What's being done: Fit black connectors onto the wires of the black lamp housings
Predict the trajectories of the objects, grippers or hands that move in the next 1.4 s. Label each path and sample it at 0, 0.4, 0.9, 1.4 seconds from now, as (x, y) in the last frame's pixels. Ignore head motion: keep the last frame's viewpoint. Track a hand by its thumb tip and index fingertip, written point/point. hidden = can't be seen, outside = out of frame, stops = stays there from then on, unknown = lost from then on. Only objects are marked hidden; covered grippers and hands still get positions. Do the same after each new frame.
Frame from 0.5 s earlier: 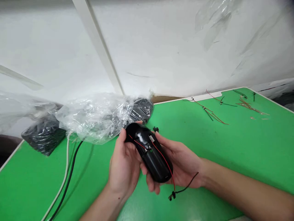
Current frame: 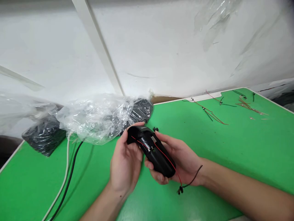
right hand: (155, 133)/(144, 156) (154, 131)/(150, 157) (141, 168)/(143, 140) (143, 166)/(145, 142)

